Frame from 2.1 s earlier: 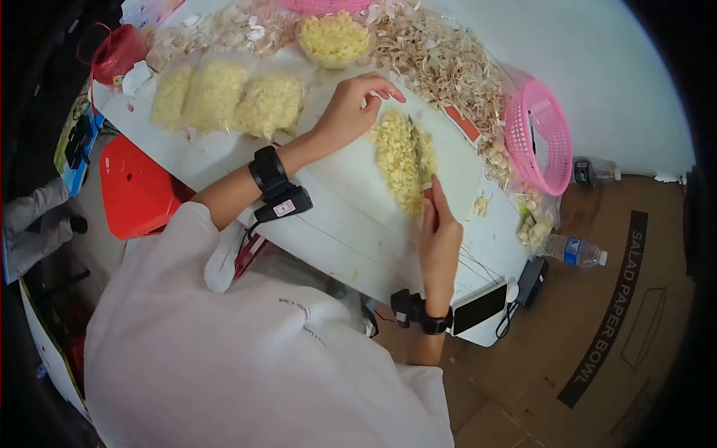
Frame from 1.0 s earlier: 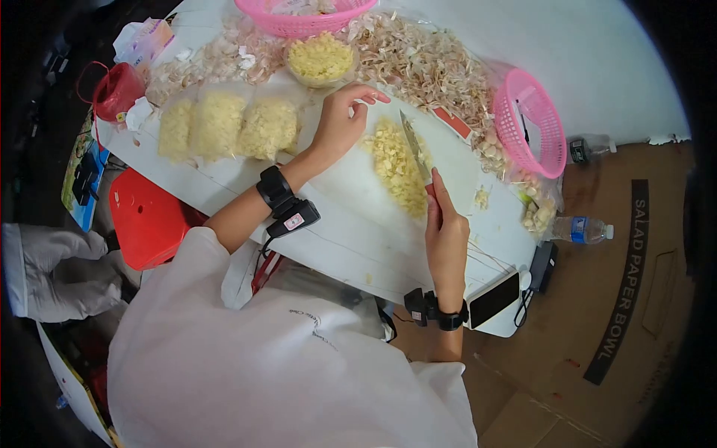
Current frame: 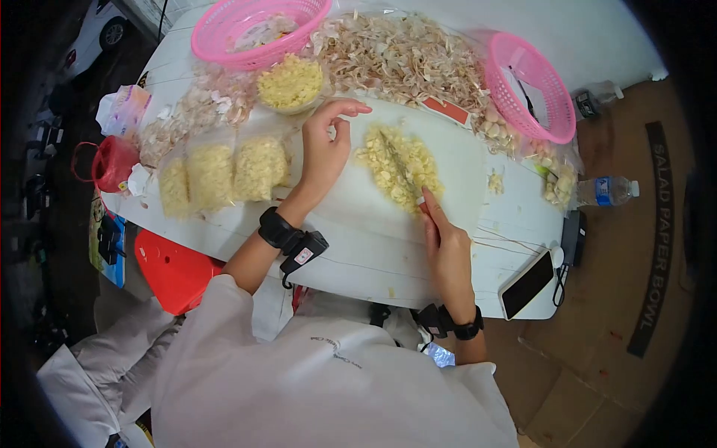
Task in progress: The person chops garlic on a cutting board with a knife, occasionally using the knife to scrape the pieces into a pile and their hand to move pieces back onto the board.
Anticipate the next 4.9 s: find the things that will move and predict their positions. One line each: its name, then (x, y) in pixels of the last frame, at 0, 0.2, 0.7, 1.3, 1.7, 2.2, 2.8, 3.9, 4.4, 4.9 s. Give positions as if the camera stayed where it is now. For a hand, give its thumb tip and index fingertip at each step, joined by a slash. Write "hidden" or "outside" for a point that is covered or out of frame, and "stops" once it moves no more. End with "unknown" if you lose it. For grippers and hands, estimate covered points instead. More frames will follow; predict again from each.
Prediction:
red-handled kitchen knife: (412, 185) (407, 186) (401, 186) (404, 189) (402, 186) (399, 187) (398, 186) (408, 184) (404, 186) (406, 190)
right hand: (424, 218)/(427, 185) (420, 222)/(424, 189) (415, 226)/(420, 192) (416, 223)/(416, 189) (419, 224)/(420, 192) (415, 228)/(413, 197) (414, 222)/(416, 189) (422, 219)/(424, 187) (418, 220)/(420, 190) (420, 226)/(423, 193)

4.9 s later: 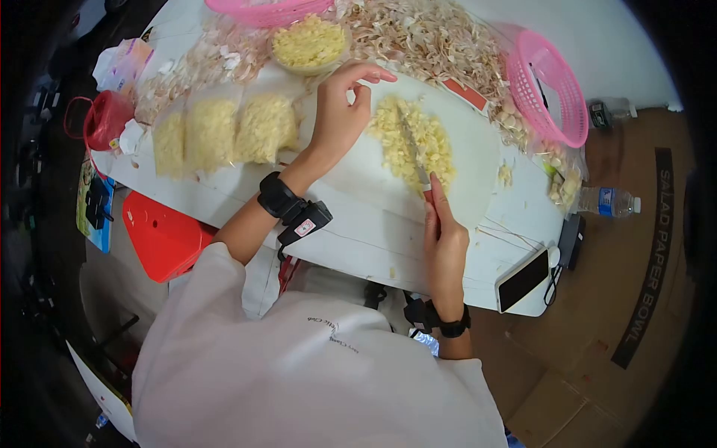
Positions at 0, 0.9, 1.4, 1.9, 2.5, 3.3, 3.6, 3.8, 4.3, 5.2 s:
red-handled kitchen knife: (420, 168) (397, 164) (413, 167) (430, 187) (451, 196) (473, 185) (456, 173) (447, 170) (470, 172) (440, 173)
loose pile of chopped garlic: (413, 143) (419, 146) (424, 147) (415, 146) (419, 149) (426, 147) (427, 149) (421, 146) (429, 150) (416, 148)
right hand: (430, 207)/(438, 173) (406, 213)/(413, 175) (416, 213)/(429, 180) (434, 230)/(444, 198) (449, 232)/(465, 203) (470, 217)/(485, 191) (456, 208)/(472, 179) (445, 208)/(459, 178) (463, 206)/(479, 180) (445, 217)/(454, 183)

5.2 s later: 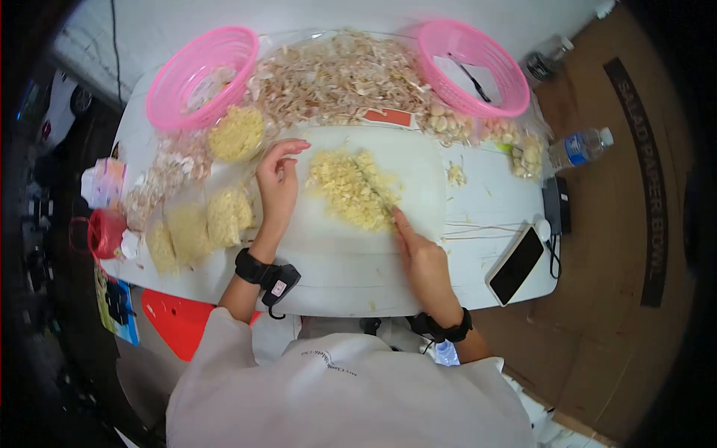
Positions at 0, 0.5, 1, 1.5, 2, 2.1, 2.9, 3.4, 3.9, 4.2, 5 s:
red-handled kitchen knife: (383, 203) (401, 175) (379, 202) (375, 206) (366, 224) (363, 219) (355, 220) (375, 221) (417, 234) (378, 208) (374, 215)
right hand: (403, 240)/(398, 208) (418, 198)/(413, 170) (404, 233)/(396, 200) (398, 233)/(389, 203) (393, 253)/(378, 224) (391, 250)/(377, 224) (379, 250)/(368, 220) (398, 247)/(384, 219) (421, 266)/(428, 241) (382, 240)/(391, 209) (389, 245)/(388, 211)

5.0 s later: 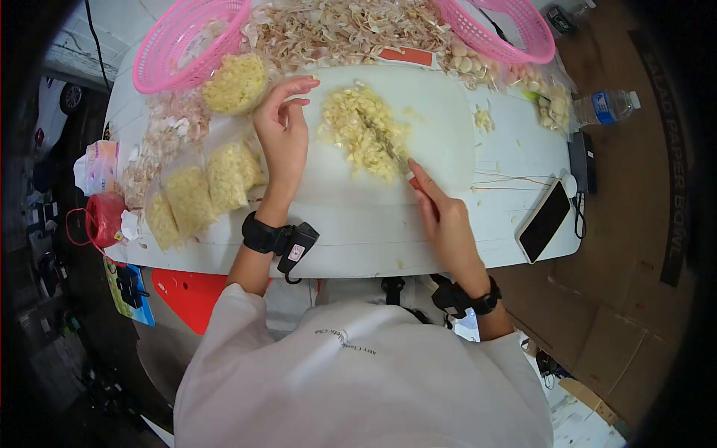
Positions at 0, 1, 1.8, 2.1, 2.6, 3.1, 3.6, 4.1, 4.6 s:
red-handled kitchen knife: (400, 161) (385, 130) (419, 115) (388, 118) (398, 106) (413, 106) (391, 110) (401, 127) (372, 118)
right hand: (418, 196)/(416, 157) (409, 168)/(401, 136) (441, 147)/(433, 112) (412, 143)/(402, 113) (424, 132)/(409, 99) (441, 132)/(426, 100) (420, 132)/(400, 103) (430, 145)/(415, 119) (405, 143)/(386, 110)

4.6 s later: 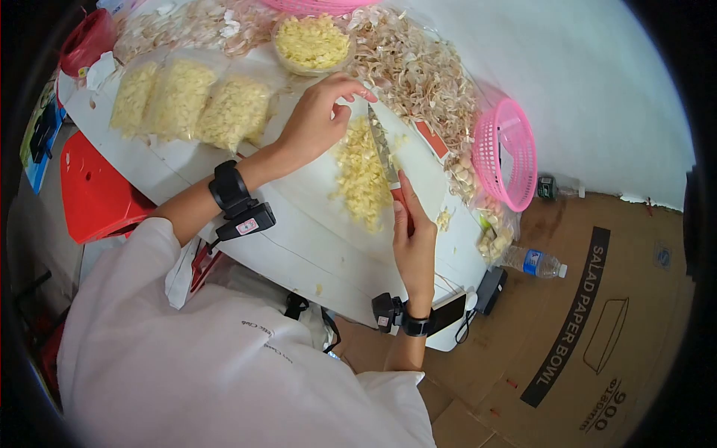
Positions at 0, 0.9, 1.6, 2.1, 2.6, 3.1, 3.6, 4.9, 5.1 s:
red-handled kitchen knife: (390, 168) (382, 171) (389, 180) (388, 178) (368, 187) (369, 187) (367, 184) (349, 221) (369, 213)
loose pile of chopped garlic: (363, 171) (365, 171) (370, 168) (374, 166) (383, 167) (383, 165) (382, 165) (376, 170) (381, 166)
left hand: (336, 110)/(370, 100) (335, 104)/(371, 94) (334, 106)/(371, 95) (334, 104)/(370, 93) (362, 119)/(400, 109) (363, 116)/(389, 94) (364, 113)/(386, 90) (355, 106)/(388, 91) (353, 106)/(385, 92)
right hand: (398, 204)/(405, 172) (389, 203)/(396, 174) (392, 215)/(404, 185) (391, 218)/(403, 184) (373, 225)/(383, 186) (373, 227)/(383, 189) (366, 218)/(380, 185) (355, 264)/(366, 229) (370, 257)/(382, 225)

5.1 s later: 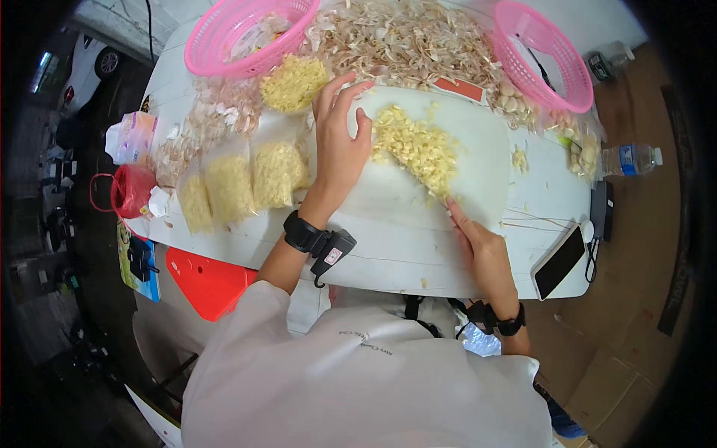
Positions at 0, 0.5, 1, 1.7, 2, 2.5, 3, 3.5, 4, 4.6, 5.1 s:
red-handled kitchen knife: (435, 194) (473, 201) (440, 182) (453, 180) (456, 177) (453, 179) (468, 186) (487, 158) (480, 135) (461, 151) (445, 161)
right hand: (456, 234)/(450, 200) (474, 234)/(481, 206) (444, 221)/(457, 185) (457, 217)/(469, 182) (461, 214)/(473, 179) (458, 219)/(464, 182) (473, 231)/(480, 197) (491, 199)/(500, 165) (489, 162)/(490, 134) (478, 188)/(477, 153) (456, 192)/(454, 159)

